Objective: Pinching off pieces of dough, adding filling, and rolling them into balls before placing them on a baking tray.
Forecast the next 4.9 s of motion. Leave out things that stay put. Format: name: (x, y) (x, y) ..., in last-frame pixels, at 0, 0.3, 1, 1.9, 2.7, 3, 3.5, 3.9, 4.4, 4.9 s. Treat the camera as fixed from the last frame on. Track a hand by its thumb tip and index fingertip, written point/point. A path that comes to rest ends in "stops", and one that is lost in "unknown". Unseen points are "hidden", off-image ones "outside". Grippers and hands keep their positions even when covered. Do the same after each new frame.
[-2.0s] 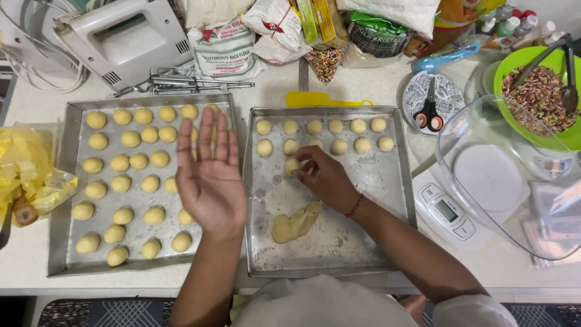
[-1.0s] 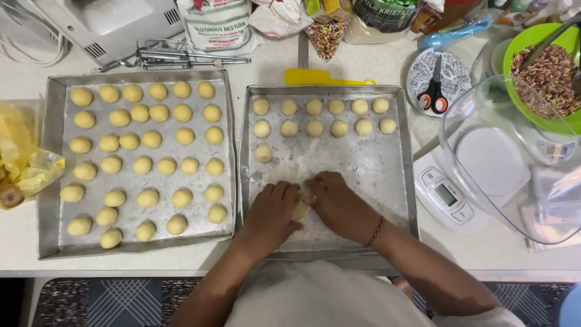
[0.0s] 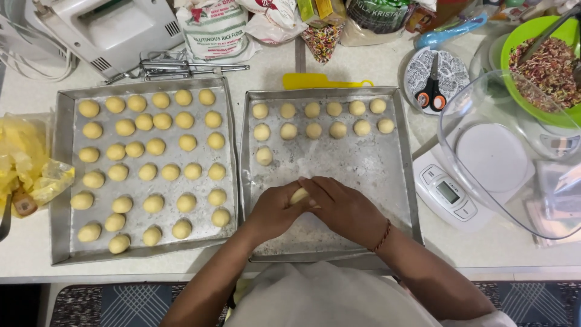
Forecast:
lump of yellow dough: (300, 196) (313, 202) (309, 191) hidden (304, 192) stops
small yellow dough piece: hidden (334, 207) (479, 145) (392, 159) (316, 154) (308, 153) (292, 144) (298, 142) (312, 161) (309, 168)
left hand: (313, 198)/(312, 203) (325, 197)/(318, 207) (311, 205)/(309, 166) (310, 177)/(317, 164) (315, 152)/(323, 147) (315, 155)/(318, 151) (294, 143)/(299, 134) (288, 145)/(304, 128) (304, 149)/(319, 153) (311, 160)/(297, 129)
right hand: (307, 200)/(305, 183) (328, 208)/(323, 211) (488, 152)/(491, 152) (398, 171)/(411, 140) (323, 162)/(324, 150) (321, 163)/(320, 156) (332, 191)/(316, 177) (316, 176)/(315, 171) (309, 169)/(313, 162) (301, 180)/(306, 152)

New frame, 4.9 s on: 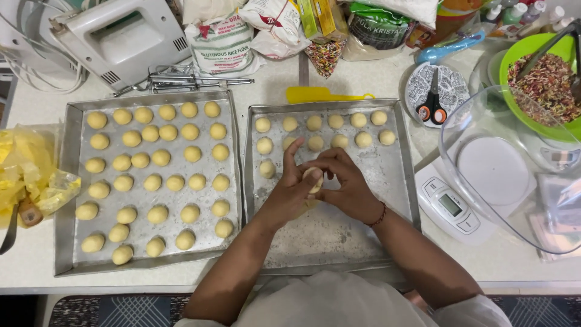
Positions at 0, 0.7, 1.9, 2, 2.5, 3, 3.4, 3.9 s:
small yellow dough piece: (313, 179) (311, 171) (313, 178) (316, 177) (316, 181) (313, 173) (308, 177) (316, 164)
left hand: (315, 171)/(301, 141) (303, 158)/(324, 168) (307, 161)/(323, 170) (311, 164)/(323, 172) (308, 157)/(331, 178) (308, 160)/(324, 168) (319, 175)/(305, 145) (309, 159)/(323, 156)
right hand: (305, 191)/(310, 163) (319, 174)/(312, 170) (312, 178)/(314, 176) (310, 182)/(320, 175) (321, 178)/(325, 177) (320, 172)/(317, 167) (312, 186)/(309, 165) (322, 169)/(319, 152)

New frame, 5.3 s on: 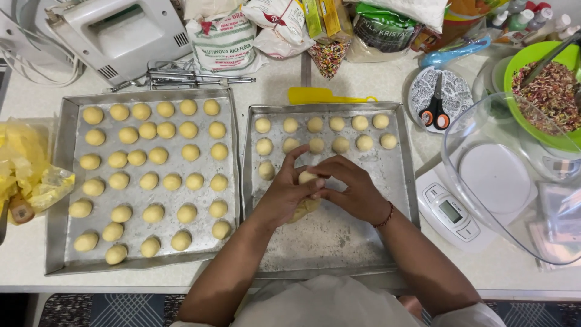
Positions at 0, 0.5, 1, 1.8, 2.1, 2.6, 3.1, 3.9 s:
small yellow dough piece: (308, 178) (310, 170) (310, 169) (311, 178) (292, 158) (291, 165) (321, 180) (324, 181)
left hand: (322, 182)/(312, 148) (314, 164)/(322, 155) (319, 171)/(323, 158) (319, 179)/(314, 162) (294, 156)/(290, 142) (300, 166)/(301, 148) (318, 174)/(327, 166) (319, 174)/(328, 168)
right hand: (315, 190)/(311, 169) (320, 179)/(316, 149) (316, 181)/(313, 156) (328, 190)/(326, 185) (321, 199)/(312, 190) (319, 194)/(317, 182) (326, 178)/(321, 171) (331, 172)/(323, 167)

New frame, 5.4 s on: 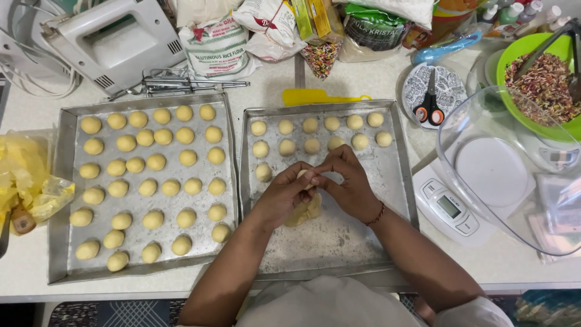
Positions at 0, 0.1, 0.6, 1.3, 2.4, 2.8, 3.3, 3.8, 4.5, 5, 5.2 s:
small yellow dough piece: (306, 177) (308, 177) (319, 164) hidden (301, 162) hidden hidden hidden (293, 158) (295, 153) (304, 155)
left hand: (309, 171)/(318, 177) (307, 168)/(318, 174) (290, 154)/(316, 155) (301, 130)/(330, 122) (257, 112)/(306, 106) (296, 138)/(315, 114) (272, 121)/(324, 108) (289, 162)/(288, 127) (240, 123)/(288, 99) (244, 125)/(294, 105) (257, 127)/(309, 109)
right hand: (315, 175)/(313, 170) (320, 170)/(314, 168) (318, 173)/(330, 151) (304, 149)/(290, 114) (290, 167)/(279, 138) (291, 169)/(279, 140) (287, 179)/(273, 153) (292, 169)/(277, 142) (288, 168)/(277, 145) (291, 163)/(281, 134) (304, 151)/(305, 114)

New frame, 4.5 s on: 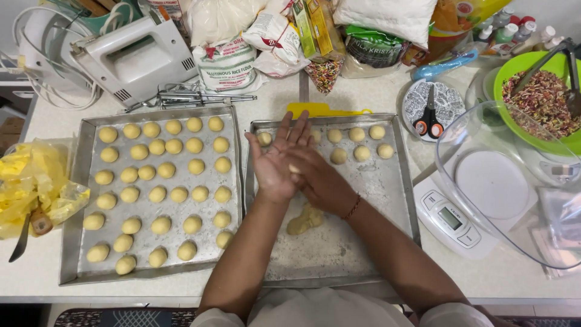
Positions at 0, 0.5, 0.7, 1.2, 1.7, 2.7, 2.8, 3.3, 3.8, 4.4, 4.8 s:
small yellow dough piece: (295, 167) (297, 162) (305, 165) (303, 162) (305, 169) hidden hidden hidden hidden hidden (302, 156)
left hand: (246, 134)/(292, 112) (250, 136)/(297, 118) (262, 137)/(312, 122) (264, 133)/(310, 117) (266, 131)/(315, 115) (275, 136)/(319, 121) (275, 137)/(323, 124) (298, 164)/(301, 150) (265, 140)/(304, 130) (272, 150)/(299, 123) (245, 138)/(284, 121)
right hand: (290, 176)/(280, 154) (293, 171)/(284, 144) (305, 160)/(307, 126) (300, 169)/(301, 147) (310, 158)/(306, 151) (288, 187)/(276, 163) (303, 164)/(291, 142) (304, 170)/(294, 141) (285, 189)/(272, 163) (283, 189)/(272, 162) (302, 165)/(298, 140)

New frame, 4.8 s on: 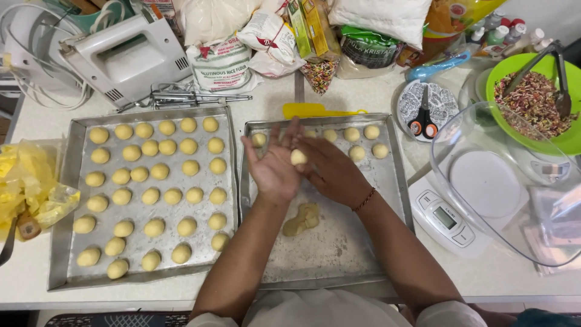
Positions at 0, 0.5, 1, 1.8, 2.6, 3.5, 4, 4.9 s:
lump of yellow dough: (302, 219) (302, 219) (302, 219) (302, 219) (306, 217) (310, 211) (325, 210) (342, 206)
small yellow dough piece: (299, 157) (311, 157) (300, 167) (301, 153) (292, 180) stops
left hand: (241, 139)/(280, 122) (273, 137)/(309, 138) (260, 136)/(303, 125) (237, 137)/(273, 111) (309, 226)/(299, 200) (310, 210)/(308, 200) (314, 209)/(316, 205) (324, 214)/(325, 186)
right hand: (299, 167)/(294, 141) (301, 164)/(299, 130) (290, 174)/(287, 142) (299, 162)/(305, 137) (310, 177)/(307, 163) (315, 216)/(304, 195) (337, 216)/(338, 206) (350, 213)/(336, 190)

